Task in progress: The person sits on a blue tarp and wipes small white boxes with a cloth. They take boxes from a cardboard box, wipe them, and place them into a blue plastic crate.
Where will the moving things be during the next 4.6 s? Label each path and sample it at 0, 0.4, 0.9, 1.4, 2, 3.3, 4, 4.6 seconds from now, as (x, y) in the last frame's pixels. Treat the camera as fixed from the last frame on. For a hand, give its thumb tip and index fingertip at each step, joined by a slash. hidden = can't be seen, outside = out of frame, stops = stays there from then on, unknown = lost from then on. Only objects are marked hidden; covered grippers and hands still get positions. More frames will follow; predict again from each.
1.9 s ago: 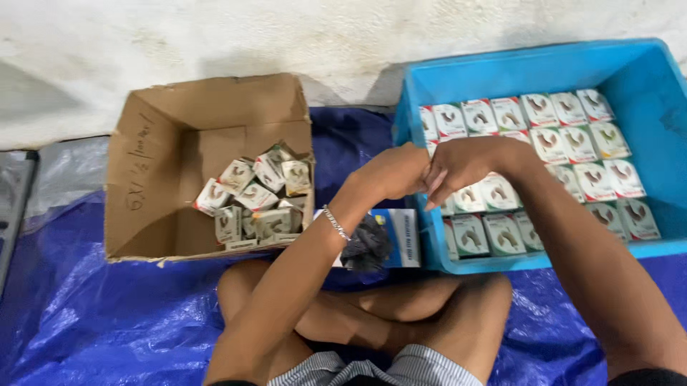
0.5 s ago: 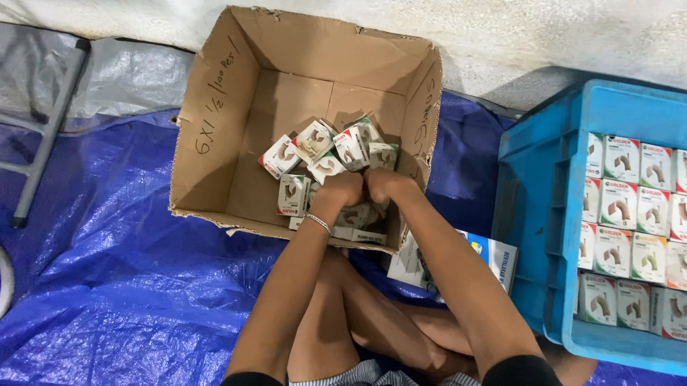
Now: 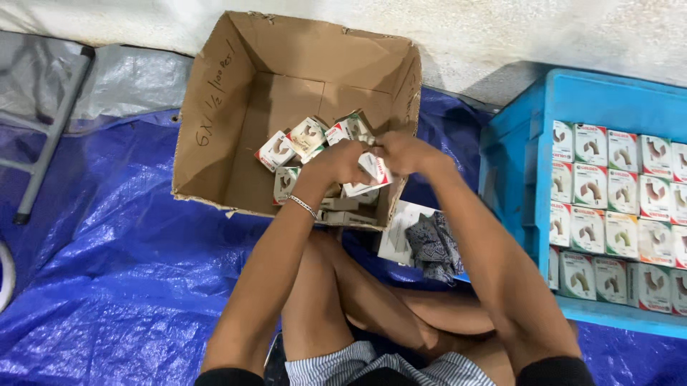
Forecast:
small white printed box: (368, 175) (397, 178) (435, 218) (431, 227) (428, 242) (432, 245) (440, 239) (440, 241)
dark grey patterned cloth: (434, 246) (434, 246) (434, 246) (442, 247) (460, 233) (439, 237) (434, 253) (442, 261)
left hand: (378, 183)/(366, 156) (390, 211)/(389, 163) (418, 235)/(428, 191) (428, 250)/(425, 202) (409, 265)/(425, 211) (420, 263)/(429, 212) (419, 268)/(426, 215) (424, 268)/(428, 218)
right hand: (370, 151)/(379, 159) (402, 159)/(398, 161) (447, 196)/(433, 197) (429, 265)/(447, 212) (466, 246)/(478, 224) (438, 246)/(438, 232) (429, 268)/(435, 253) (430, 270)/(438, 260)

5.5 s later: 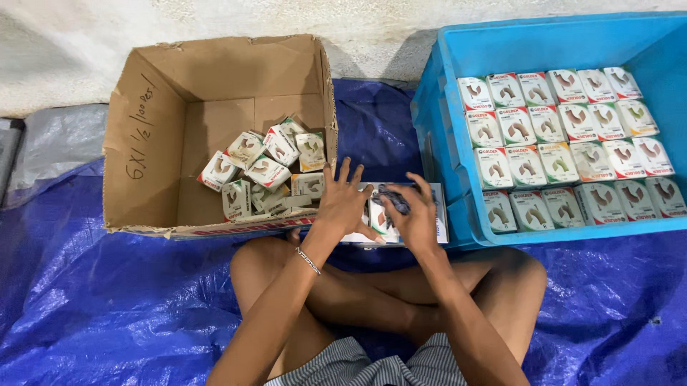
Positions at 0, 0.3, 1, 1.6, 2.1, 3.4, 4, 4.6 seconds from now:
dark grey patterned cloth: (394, 200) (400, 229) (407, 219) (397, 215) (393, 229) (396, 209) stops
right hand: (384, 199)/(388, 188) (383, 234)/(383, 220) (395, 217)/(394, 204) (394, 214)/(392, 198) (387, 225)/(387, 209) (394, 203)/(394, 190) (391, 204)/(393, 190) (390, 199)/(391, 188)

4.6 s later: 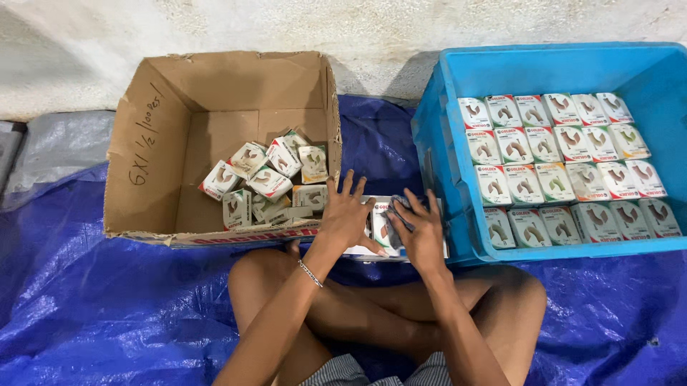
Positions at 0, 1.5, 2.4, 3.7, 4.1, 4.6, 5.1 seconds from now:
dark grey patterned cloth: (397, 220) (395, 245) (406, 223) (409, 251) (403, 223) (404, 222) (409, 244)
right hand: (392, 211)/(394, 201) (383, 246)/(379, 234) (400, 214)/(402, 206) (404, 237)/(414, 242) (399, 205)/(409, 213) (401, 206)/(413, 209) (405, 231)/(417, 235)

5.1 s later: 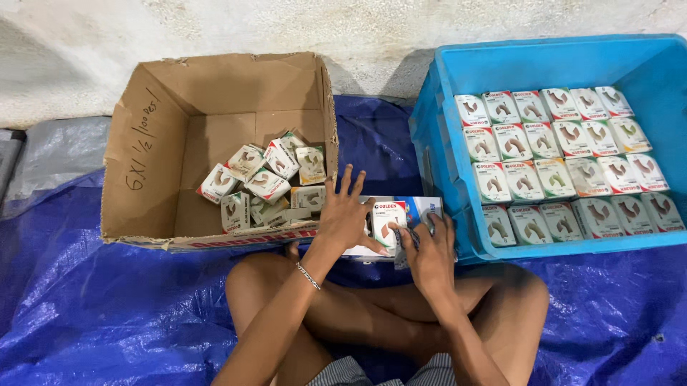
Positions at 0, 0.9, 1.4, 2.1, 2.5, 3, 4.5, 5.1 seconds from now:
dark grey patterned cloth: (408, 243) (400, 219) (407, 241) (407, 244) (398, 214) (408, 247) (406, 225) (413, 244)
left hand: (386, 255)/(372, 203) (385, 252)/(372, 201) (386, 254)/(373, 201) (388, 253)/(373, 202) (387, 252)/(372, 200) (391, 250)/(364, 204) (382, 241)/(362, 213) (385, 242)/(363, 208)
right hand: (403, 231)/(416, 234) (399, 200)/(411, 204) (402, 226)/(414, 226) (401, 229)/(413, 230) (392, 203)/(406, 201) (406, 234)/(420, 236) (398, 206)/(403, 206) (400, 229)/(406, 230)

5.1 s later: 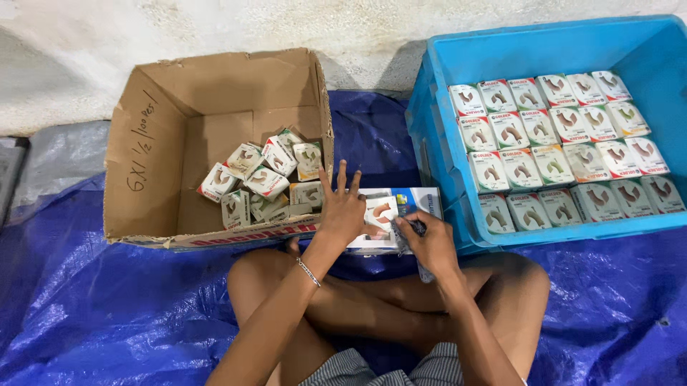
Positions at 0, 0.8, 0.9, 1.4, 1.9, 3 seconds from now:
dark grey patterned cloth: (409, 235) (407, 223) (400, 210) (406, 237) (404, 227) (409, 224)
left hand: (382, 233)/(360, 201) (379, 232)/(359, 202) (379, 232)/(360, 202) (379, 233)/(358, 202) (379, 232)/(357, 204) (393, 212)/(361, 211)
right hand: (397, 220)/(402, 221) (392, 210)/(402, 205) (390, 197)/(399, 192) (394, 223)/(403, 223) (388, 214)/(401, 213) (398, 209)/(407, 210)

